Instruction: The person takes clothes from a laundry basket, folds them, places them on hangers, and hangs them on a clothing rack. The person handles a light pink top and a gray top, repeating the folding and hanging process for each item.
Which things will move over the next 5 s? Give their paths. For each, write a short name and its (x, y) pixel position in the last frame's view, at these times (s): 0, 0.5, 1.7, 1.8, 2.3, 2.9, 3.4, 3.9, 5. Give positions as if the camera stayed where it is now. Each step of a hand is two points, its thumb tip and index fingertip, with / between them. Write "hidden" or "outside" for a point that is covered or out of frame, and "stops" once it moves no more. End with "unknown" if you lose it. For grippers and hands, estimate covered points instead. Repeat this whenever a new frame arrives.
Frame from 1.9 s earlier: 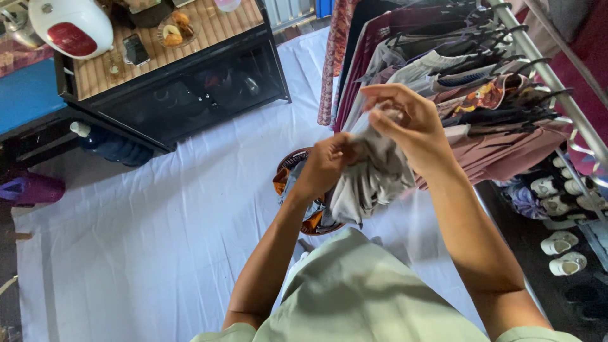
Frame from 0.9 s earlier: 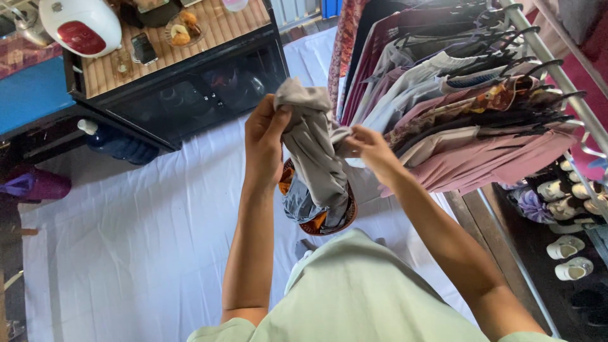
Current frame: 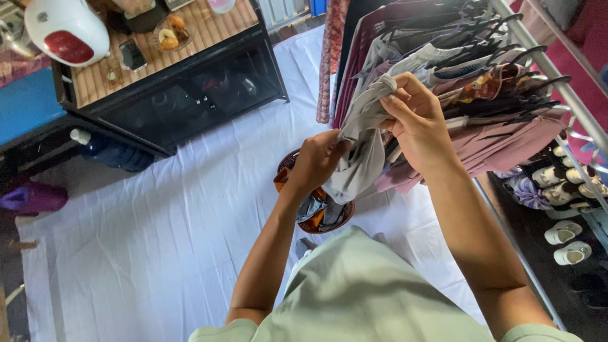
light pinkish-gray top: (361, 143) (337, 166) (350, 164) (351, 159) (356, 154) (347, 140) (333, 131) (309, 135) (292, 173)
left hand: (351, 146)/(351, 140) (342, 120)/(337, 141) (327, 148)/(338, 150) (338, 153)/(346, 153) (353, 182)/(344, 174) (279, 142)/(280, 120) (236, 135)/(223, 116) (215, 133)/(206, 116) (264, 175)/(273, 171)
right hand: (386, 94)/(383, 91) (342, 154)/(345, 144) (352, 148)/(344, 125) (353, 154)/(341, 127) (367, 158)/(355, 130) (390, 143)/(386, 115) (394, 130)/(393, 103) (367, 126)/(368, 93) (341, 166)/(352, 143)

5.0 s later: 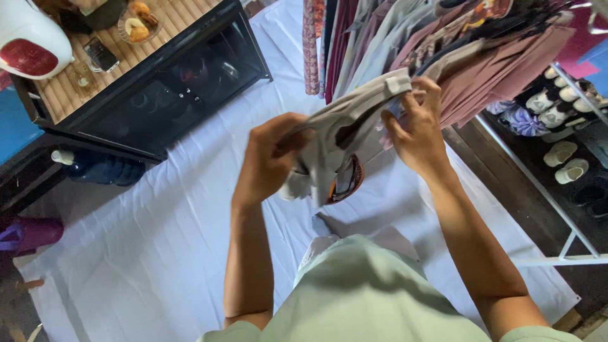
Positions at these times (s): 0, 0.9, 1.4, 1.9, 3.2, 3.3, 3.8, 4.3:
light pinkish-gray top: (333, 133) (499, 200) (553, 252) outside outside outside outside outside
left hand: (307, 138)/(320, 130) (413, 150)/(411, 160) (519, 188)/(493, 194) (561, 235)/(542, 242) outside outside outside outside
right hand: (381, 117)/(389, 90) (568, 202)/(567, 196) outside outside outside outside outside outside

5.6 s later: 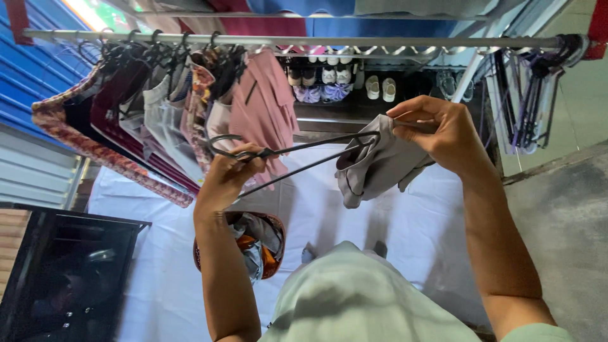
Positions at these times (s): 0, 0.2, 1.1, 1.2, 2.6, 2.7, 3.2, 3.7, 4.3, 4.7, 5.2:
light pinkish-gray top: (380, 163) (370, 167) (349, 180) (352, 177) (329, 163) (328, 159) (327, 158) (318, 157) (303, 158) (306, 162) (306, 167)
black plastic hanger: (290, 155) (287, 155) (323, 149) (329, 147) (352, 122) (354, 119) (354, 115) (304, 100) (279, 113) (285, 115) (311, 106)
left hand: (264, 161)/(270, 160) (264, 162)/(271, 162) (319, 154)/(327, 142) (326, 158)/(333, 141) (267, 160)/(256, 162) (270, 161)/(274, 139) (275, 154)/(277, 139) (234, 144)/(241, 138) (210, 155)/(208, 140) (212, 155)/(209, 142) (218, 148)/(226, 141)
right hand: (393, 131)/(392, 111) (383, 135)/(375, 114) (349, 151)/(336, 130) (343, 153)/(334, 134) (369, 119)/(369, 115) (371, 115)/(370, 112) (372, 118)/(371, 109) (360, 131)/(384, 79) (384, 125)/(391, 87) (406, 99)/(396, 91) (383, 110)/(380, 113)

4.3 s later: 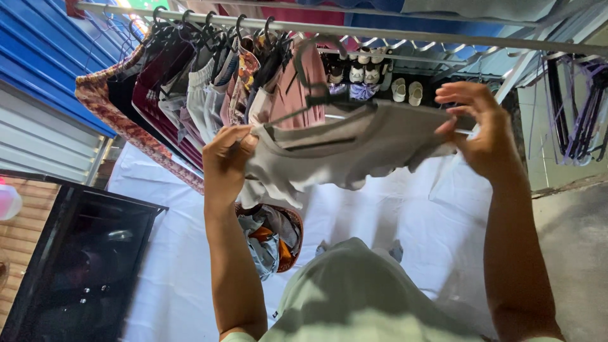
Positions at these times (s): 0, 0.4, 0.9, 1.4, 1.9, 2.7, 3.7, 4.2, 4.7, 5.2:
light pinkish-gray top: (347, 154) (348, 158) (348, 163) (352, 165) (352, 165) (342, 158) (329, 163) (324, 161) (314, 155) (292, 132)
black plastic hanger: (328, 106) (333, 109) (360, 102) (359, 109) (351, 108) (332, 114) (339, 118) (339, 104) (316, 92) (292, 73)
left hand: (253, 142)/(254, 126) (256, 142)/(255, 129) (263, 135)/(271, 130) (279, 138)/(282, 135) (276, 155)/(276, 140) (272, 153)/(271, 149) (292, 160)/(295, 152) (275, 196)/(267, 187) (261, 198)/(259, 193) (271, 188)/(262, 186)
right hand: (432, 129)/(446, 90) (457, 105)/(448, 95) (432, 113)/(427, 116) (425, 121)/(423, 122) (440, 110)/(439, 119) (430, 124)/(432, 122) (343, 132)/(336, 120) (331, 107)/(323, 111) (305, 94)/(299, 102) (285, 72)/(282, 80)

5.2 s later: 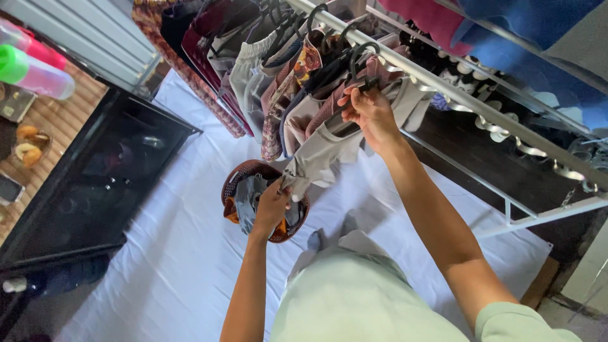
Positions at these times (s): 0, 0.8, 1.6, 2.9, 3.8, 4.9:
light pinkish-gray top: (333, 147) (338, 140) (342, 142) (328, 121) stops
black plastic hanger: (361, 90) (374, 73) (368, 77) hidden hidden hidden
gray top: (249, 199) (249, 199) (249, 199) (249, 199) (239, 203) (269, 191)
left hand: (286, 192)/(280, 181) (313, 194)/(300, 190) (308, 218)/(310, 216) (234, 230)/(238, 230) (213, 211)/(221, 212) (217, 233)/(217, 216)
right hand: (353, 88)/(346, 92) (364, 84)/(356, 83) (370, 104)/(377, 82) (251, 212)/(250, 213) (246, 224)/(245, 215) (241, 184)/(219, 178)

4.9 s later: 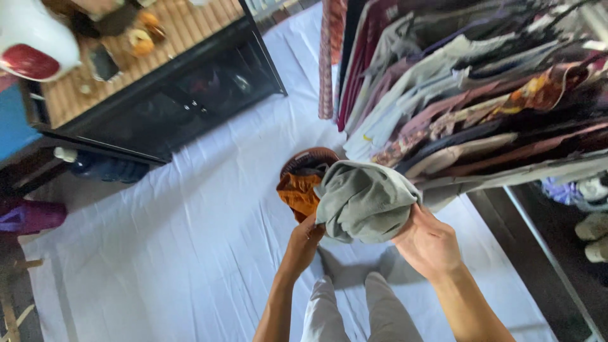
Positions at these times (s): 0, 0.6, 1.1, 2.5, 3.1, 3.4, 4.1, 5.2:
gray top: (366, 201) (337, 214) (319, 208) (372, 193) (382, 174) (376, 179) (339, 183) (334, 192)
left hand: (324, 228)/(331, 211) (305, 229)/(317, 235) (301, 246)/(306, 221) (334, 263)/(312, 211) (362, 254)/(356, 235) (349, 240)/(352, 234) (327, 249)/(310, 196) (303, 240)/(293, 190)
right hand: (414, 207)/(388, 184) (372, 237)/(371, 219) (338, 286)/(325, 260) (419, 187)/(424, 231) (421, 181)/(415, 221) (412, 186)/(407, 213) (343, 194)/(340, 207) (351, 221)/(344, 207)

